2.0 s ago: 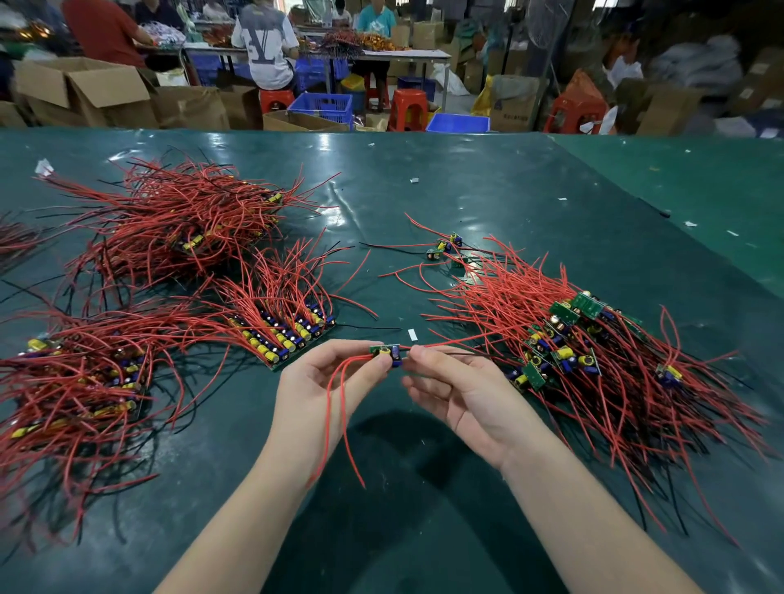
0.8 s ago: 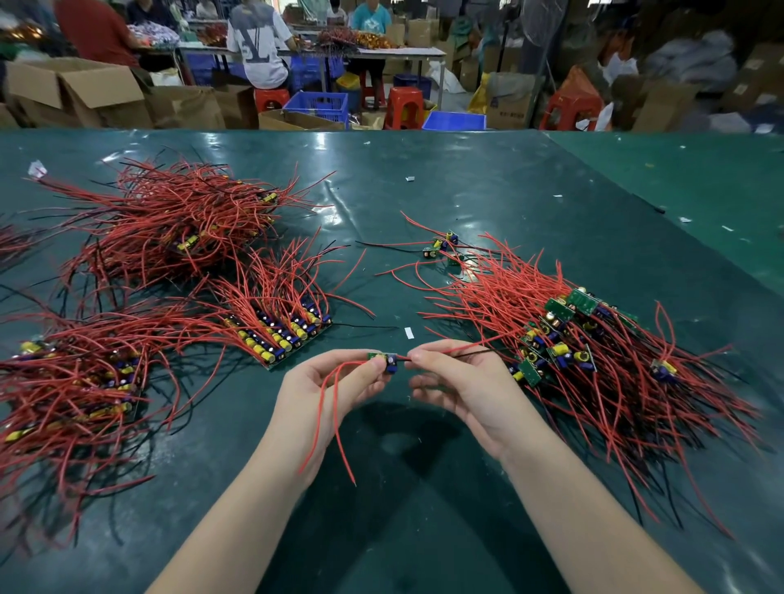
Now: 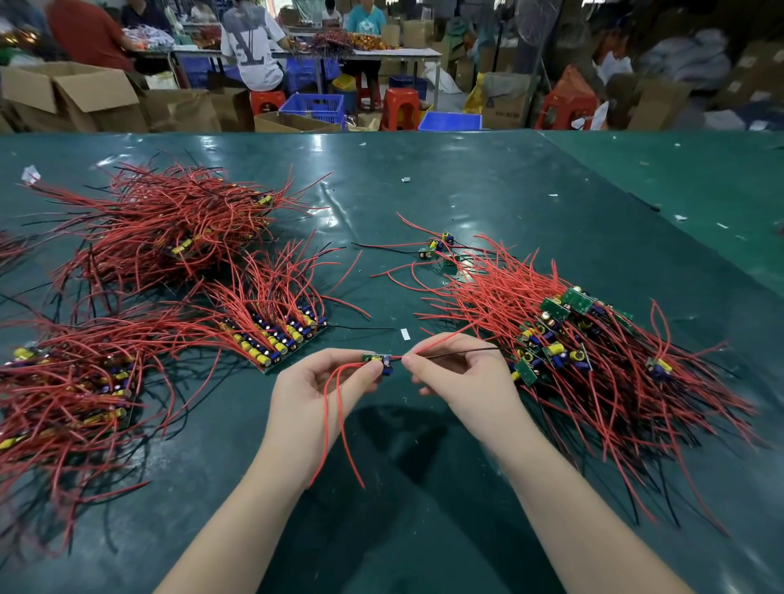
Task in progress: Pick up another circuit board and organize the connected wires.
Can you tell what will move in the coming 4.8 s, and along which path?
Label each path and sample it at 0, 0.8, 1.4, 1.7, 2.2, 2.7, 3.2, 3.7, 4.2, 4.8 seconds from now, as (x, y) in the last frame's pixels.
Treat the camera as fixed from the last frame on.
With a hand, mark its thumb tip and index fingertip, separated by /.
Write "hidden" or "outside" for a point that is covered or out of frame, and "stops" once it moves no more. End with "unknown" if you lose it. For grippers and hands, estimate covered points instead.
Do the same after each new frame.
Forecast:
left hand: (379, 369)/(378, 360) (387, 380)/(384, 362) (377, 365)/(381, 357) (369, 361)/(374, 355) (376, 365)/(385, 357) (366, 357)/(382, 350) (357, 353)/(370, 349) (359, 356)/(372, 348) (360, 353)/(374, 348) (370, 361)/(376, 347)
right hand: (404, 360)/(408, 361) (404, 356)/(410, 368) (414, 348)/(410, 345) (409, 361)/(404, 358) (414, 361)/(408, 371) (426, 351)/(411, 348) (463, 304)/(434, 309) (486, 296)/(452, 308) (461, 305)/(424, 311) (383, 373)/(379, 360)

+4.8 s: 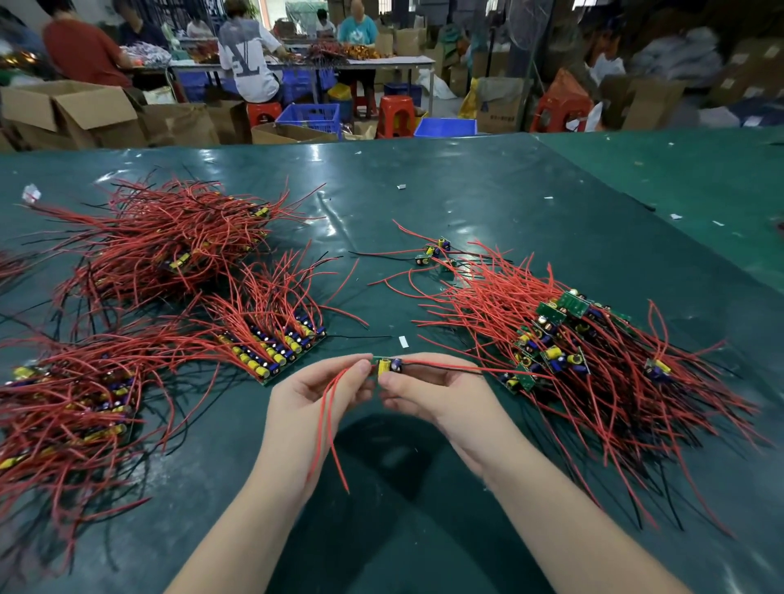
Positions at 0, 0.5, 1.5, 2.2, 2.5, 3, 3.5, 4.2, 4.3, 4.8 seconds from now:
small circuit board with red and black wires: (388, 366) (388, 366) (374, 367) (390, 363) (388, 361) (396, 355) (400, 354) (395, 356) (391, 360) (396, 356)
left hand: (367, 368)/(373, 353) (353, 367)/(359, 352) (345, 355)/(341, 339) (351, 357)/(348, 338) (353, 372)/(357, 347) (337, 353)/(353, 346) (344, 356)/(352, 349) (320, 347)/(325, 340) (314, 344)/(325, 336) (309, 338)/(326, 330)
right hand: (380, 379)/(377, 366) (386, 378)/(380, 361) (380, 377)/(371, 370) (393, 365)/(385, 362) (393, 365)/(381, 357) (400, 359)/(390, 352) (404, 357)/(397, 350) (394, 363)/(391, 352) (390, 367)/(387, 354) (401, 362)/(394, 353)

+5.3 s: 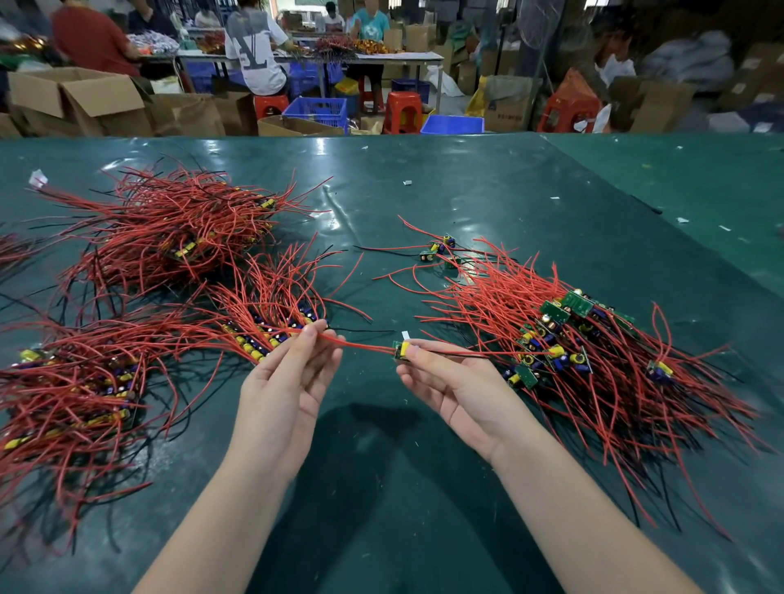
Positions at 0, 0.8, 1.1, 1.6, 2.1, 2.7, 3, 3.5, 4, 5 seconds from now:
small circuit board with red and black wires: (402, 349) (403, 351) (398, 355) (398, 351) (402, 348) (397, 351) (400, 350) (405, 346) (413, 345) (556, 314)
left hand: (313, 333)/(328, 328) (293, 329)/(306, 319) (289, 335)/(295, 321) (276, 325)/(289, 317) (284, 328)/(297, 324) (325, 340)/(335, 340) (331, 341)/(343, 338) (312, 329)/(340, 329) (298, 322)/(326, 317) (297, 335)/(323, 335)
right hand: (408, 355)/(401, 348) (409, 357)/(402, 347) (402, 360)/(396, 349) (405, 357)/(396, 347) (407, 354)/(400, 342) (397, 358)/(395, 346) (404, 358)/(398, 345) (408, 351)/(401, 340) (398, 358)/(390, 352) (528, 318)/(520, 308)

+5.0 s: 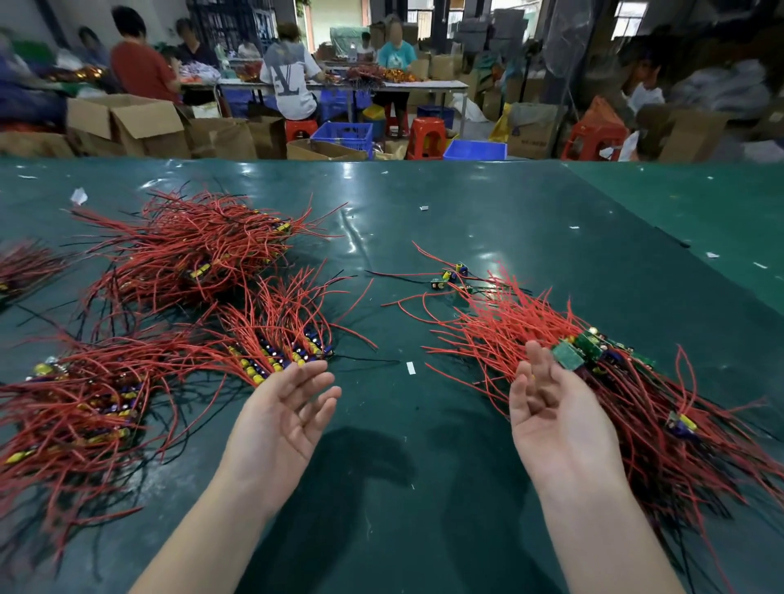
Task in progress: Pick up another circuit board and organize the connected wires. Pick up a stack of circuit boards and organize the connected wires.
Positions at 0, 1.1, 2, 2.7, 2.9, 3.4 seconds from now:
panel of wired circuit boards: (282, 356) (282, 356) (286, 351) (323, 407) (326, 405) (356, 400)
left hand: (298, 363)/(324, 366) (233, 386)/(239, 366) (234, 368)/(249, 364) (258, 378)/(226, 389) (256, 381)/(219, 397) (255, 367)/(248, 375)
right hand: (538, 358)/(529, 347) (519, 373)/(515, 347) (477, 382)/(468, 367) (375, 402)/(340, 439) (374, 408)/(339, 427) (377, 412)/(361, 396)

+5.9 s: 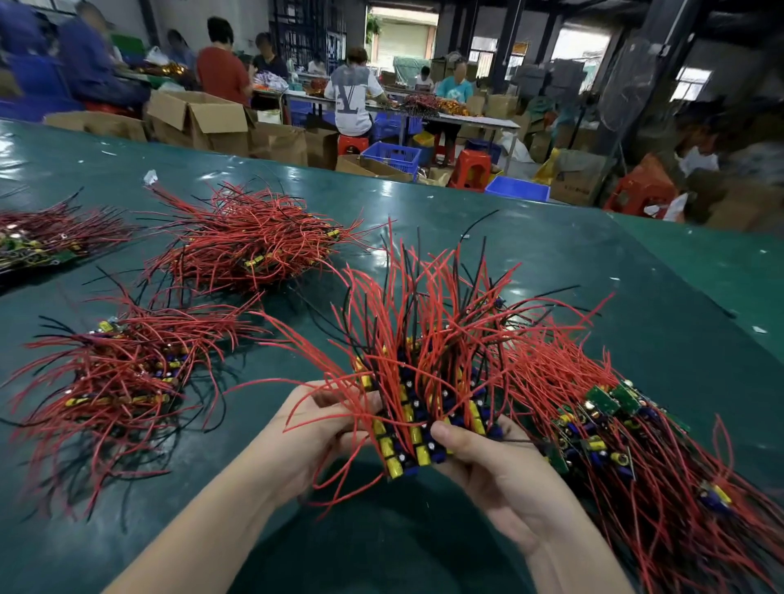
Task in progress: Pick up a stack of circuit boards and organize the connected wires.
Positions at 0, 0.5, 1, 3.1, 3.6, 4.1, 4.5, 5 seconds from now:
right hand: (435, 448)/(432, 423) (431, 438)/(428, 420) (431, 433)/(427, 422) (433, 431)/(426, 415) (434, 430)/(422, 417) (429, 427)/(413, 420) stops

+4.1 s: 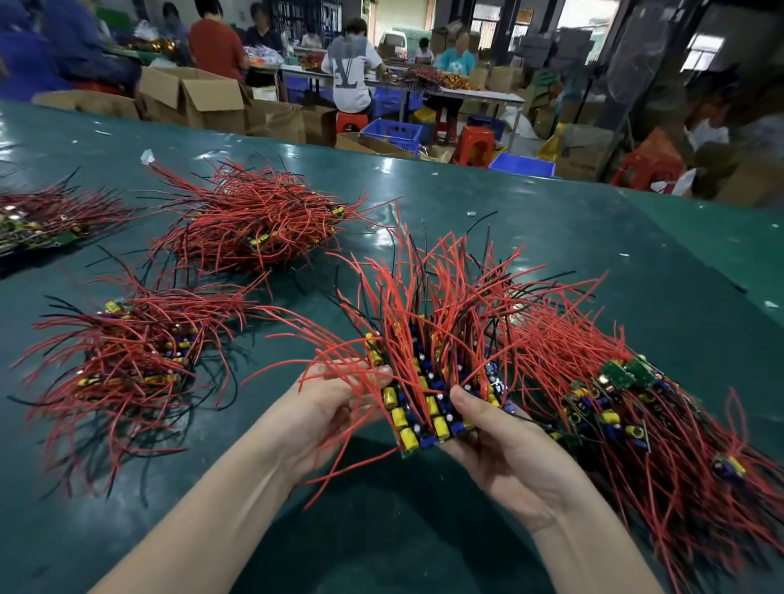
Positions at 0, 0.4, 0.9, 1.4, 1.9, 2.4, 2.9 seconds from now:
panel of wired circuit boards: (445, 387) (443, 388) (443, 389) (472, 382) (465, 388) (357, 325) (325, 332)
narrow strip of wired circuit boards: hidden hidden hidden (402, 395) (320, 320) (261, 295) (271, 293)
left hand: (382, 388)/(389, 384) (384, 380)/(390, 395) (385, 374)/(386, 377) (389, 375)/(398, 379) (301, 302)/(313, 322) (245, 283)/(255, 279) (248, 280)/(248, 280)
right hand: (448, 403)/(431, 396) (448, 401)/(433, 402) (447, 402)/(434, 400) (464, 390)/(448, 386) (449, 391)/(436, 393) (340, 323)/(339, 330) (323, 333)/(313, 336)

